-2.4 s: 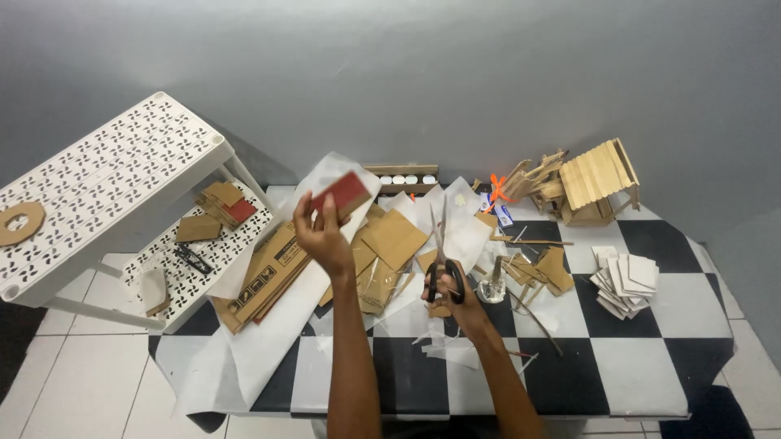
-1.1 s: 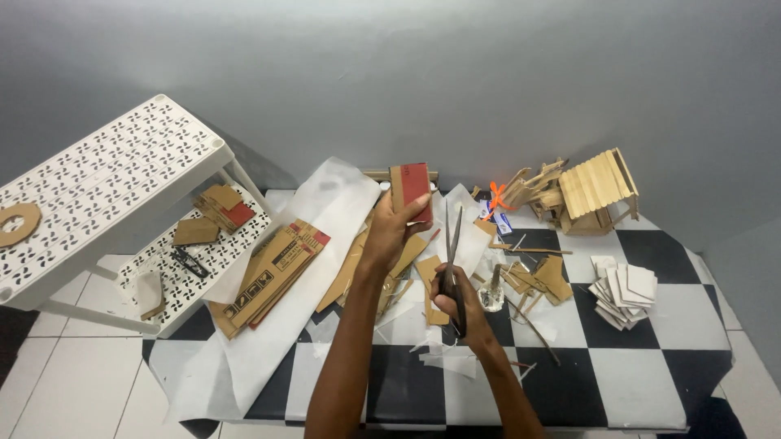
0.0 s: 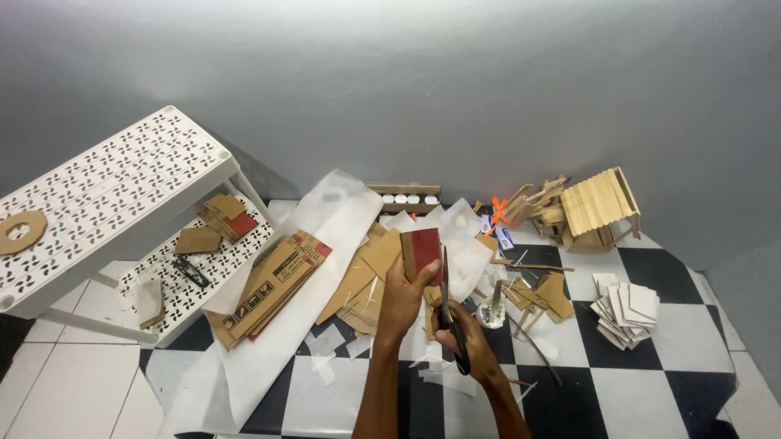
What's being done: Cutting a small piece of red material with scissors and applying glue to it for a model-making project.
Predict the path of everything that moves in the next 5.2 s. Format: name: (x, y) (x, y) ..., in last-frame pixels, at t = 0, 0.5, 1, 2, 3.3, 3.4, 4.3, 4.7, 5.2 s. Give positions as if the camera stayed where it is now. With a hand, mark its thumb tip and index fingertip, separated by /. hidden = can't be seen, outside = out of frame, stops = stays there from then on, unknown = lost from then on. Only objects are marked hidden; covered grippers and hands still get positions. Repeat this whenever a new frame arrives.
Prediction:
small red and brown cardboard piece: (422, 252) (422, 256) (422, 262) (428, 266) (431, 279) (432, 281) (438, 283) (434, 290) (434, 293)
left hand: (436, 261)/(432, 247) (435, 263)/(434, 253) (435, 269)/(432, 258) (440, 271)/(438, 267) (440, 274)/(440, 275) (439, 276)/(441, 276) (450, 258)/(448, 256) (441, 266)/(441, 262) (440, 267)/(439, 263)
right hand: (436, 331)/(428, 309) (432, 334)/(428, 316) (430, 331)/(428, 316) (430, 321)/(433, 313) (427, 316)/(426, 308) (428, 318)/(426, 308) (433, 307)/(431, 294) (427, 315)/(426, 303) (428, 319)/(426, 306)

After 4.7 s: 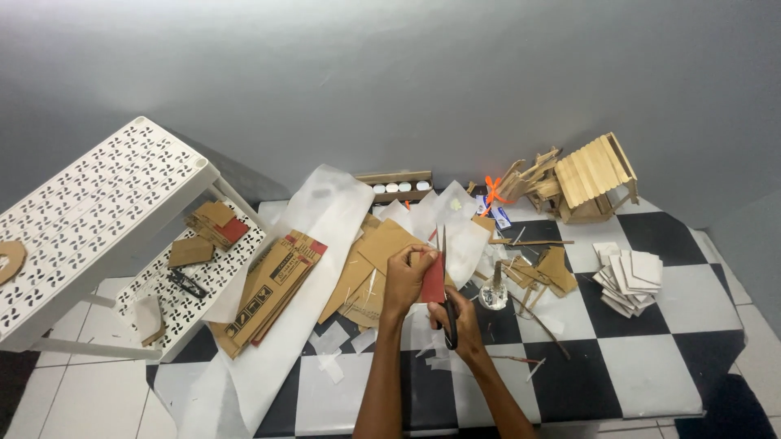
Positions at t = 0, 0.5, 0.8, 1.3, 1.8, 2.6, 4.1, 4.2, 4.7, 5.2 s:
small red and brown cardboard piece: (432, 278) (433, 281) (431, 283) (432, 280) (410, 260) (388, 248) (382, 266) (383, 267) (420, 274) (418, 272)
black-handled scissors: (445, 289) (445, 290) (443, 287) (458, 276) (429, 275) (442, 266) (433, 277) (439, 274) (458, 255) (426, 279)
left hand: (437, 253)/(436, 249) (436, 255)/(435, 251) (434, 257)/(432, 253) (430, 268)/(428, 259) (400, 264)/(411, 269) (397, 249)/(402, 252) (398, 264)/(403, 265) (399, 265)/(405, 266) (435, 279)/(434, 285) (393, 276)/(429, 281)
right hand: (428, 303)/(426, 291) (429, 308)/(426, 294) (429, 307)/(429, 295) (432, 295)/(444, 279) (415, 287)/(422, 266) (422, 292)/(429, 273) (416, 304)/(432, 280) (423, 301)/(436, 278) (442, 279)/(453, 253) (430, 294)/(424, 274)

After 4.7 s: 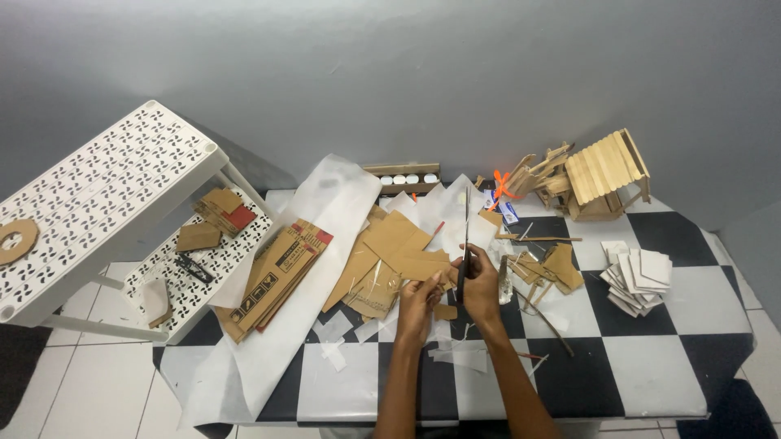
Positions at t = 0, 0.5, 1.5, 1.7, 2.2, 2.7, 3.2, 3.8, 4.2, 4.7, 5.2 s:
small red and brown cardboard piece: (426, 266) (424, 264) (396, 280) (397, 282) (396, 284) (397, 280) (393, 279) (387, 274) (381, 265) (381, 244) (410, 260)
black-handled scissors: (465, 248) (432, 271) (437, 286) (447, 288) stops
small translucent white sheet: (456, 221) (456, 221) (456, 221) (456, 221) (460, 223) (458, 204) (397, 228) (388, 255) (366, 237) (335, 222) (390, 233)
left hand: (440, 272)/(440, 278) (399, 268)/(434, 274) (404, 279)/(419, 286) (405, 280)/(419, 286) (402, 285)/(422, 294) (399, 284)/(414, 283) (374, 258)/(394, 244) (386, 263)/(389, 266) (372, 248)/(375, 253) (377, 239)/(384, 238) (407, 255)/(416, 253)
right hand: (448, 272)/(460, 247) (435, 287)/(430, 266) (439, 287)/(443, 287) (464, 237)/(468, 224) (488, 211)/(484, 209) (486, 188)/(478, 174) (454, 247)/(446, 252) (454, 253)/(441, 252) unknown

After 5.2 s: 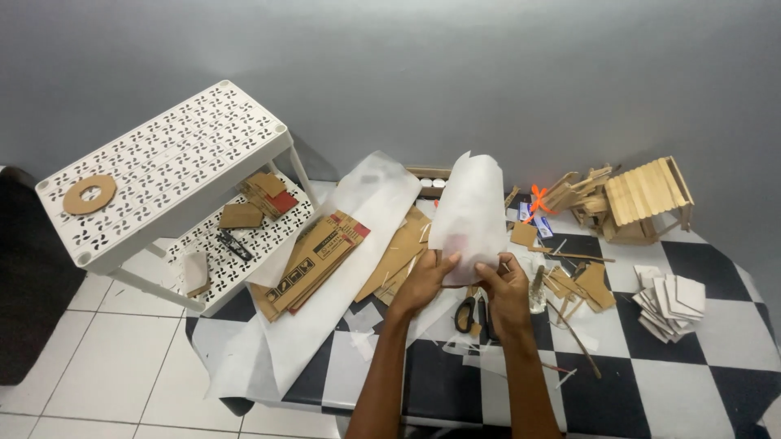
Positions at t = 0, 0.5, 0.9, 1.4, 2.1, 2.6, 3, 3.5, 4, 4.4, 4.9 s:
small red and brown cardboard piece: (456, 256) (476, 262) (476, 258) (478, 254) (481, 249) (482, 250) (483, 249) (486, 247) (484, 238) (479, 223) (481, 219)
small translucent white sheet: (470, 217) (486, 236) (484, 228) (490, 225) (495, 218) (494, 223) (493, 220) (498, 220) (499, 211) (498, 202) (494, 184)
left hand: (458, 250)/(464, 249) (474, 259)/(465, 249) (470, 259)/(467, 249) (472, 259)/(455, 241) (478, 258)/(476, 244) (475, 262)/(468, 244) (481, 262)/(481, 247) (486, 264)/(481, 239) (486, 259)/(482, 232) (489, 239)/(480, 212) (493, 241)/(479, 221)
right hand: (478, 265)/(490, 260) (491, 269)/(505, 265) (492, 264)/(505, 262) (496, 263)/(505, 255) (495, 261)/(508, 248) (496, 260)/(511, 248) (497, 261)/(512, 248) (497, 259)/(511, 246) (497, 256)/(512, 243) (495, 260)/(504, 257) (469, 316)/(489, 300)

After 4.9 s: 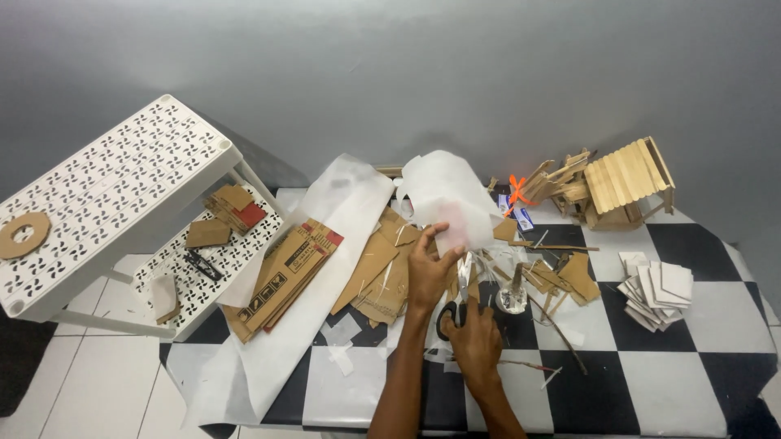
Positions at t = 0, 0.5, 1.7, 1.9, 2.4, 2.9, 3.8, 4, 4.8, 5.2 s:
small red and brown cardboard piece: (449, 224) (425, 235) (443, 236) (443, 236) (444, 235) (445, 237) (446, 238) (446, 240) (445, 246) (442, 248)
black-handled scissors: (464, 294) (464, 313) (470, 298) (470, 298) (470, 297) (469, 294) stops
small translucent white sheet: (445, 198) (428, 220) (439, 221) (439, 221) (440, 221) (443, 224) (441, 223) (441, 223) (439, 226) (432, 225)
left hand: (462, 248)/(448, 227) (436, 251)/(421, 230) (454, 259)/(441, 234) (452, 260)/(440, 235) (452, 259)/(441, 234) (453, 260)/(442, 234) (454, 262)/(443, 235) (454, 262)/(442, 235) (454, 270)/(444, 240) (452, 273)/(444, 241)
right hand: (449, 321)/(469, 303) (467, 343)/(462, 313) (465, 322)/(466, 296) (466, 323)/(464, 298) (465, 319)/(462, 299) (466, 317)/(460, 298) (463, 318)/(460, 300) (463, 319)/(461, 301) (457, 313)/(458, 296) (454, 314)/(458, 298)

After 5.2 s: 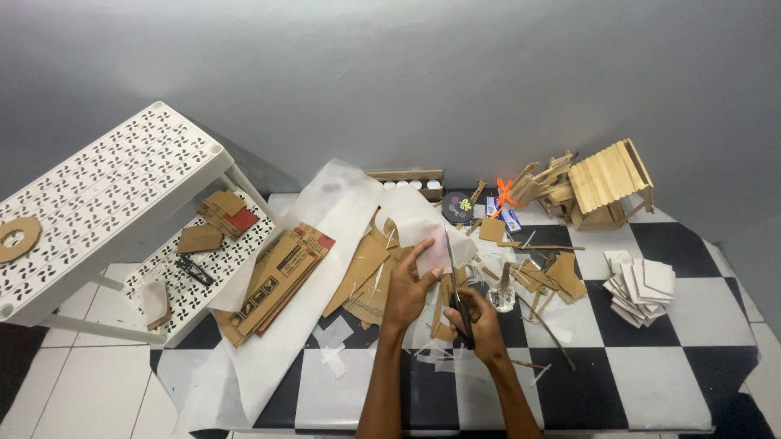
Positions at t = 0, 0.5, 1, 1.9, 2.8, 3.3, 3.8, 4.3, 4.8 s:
small red and brown cardboard piece: (432, 246) (442, 253) (441, 254) (442, 247) (408, 228) (413, 240) stops
black-handled scissors: (456, 290) (461, 285) (461, 286) (475, 276) (493, 264) (487, 261) (481, 259) stops
small translucent white sheet: (422, 223) (440, 220) (439, 212) (454, 210) (431, 201) (465, 201) (452, 203) stops
left hand: (442, 270)/(434, 239) (446, 279)/(441, 242) (443, 280)/(437, 245) (438, 270)/(443, 227) (387, 241)/(417, 205) (394, 255)/(423, 217) stops
right hand: (445, 311)/(449, 296) (452, 306)/(453, 288) (450, 306)/(452, 292) (465, 298)/(466, 284) (500, 290)/(494, 275) (491, 290)/(482, 270) (486, 287)/(478, 266) (485, 285)/(477, 264) (482, 288)/(473, 270)

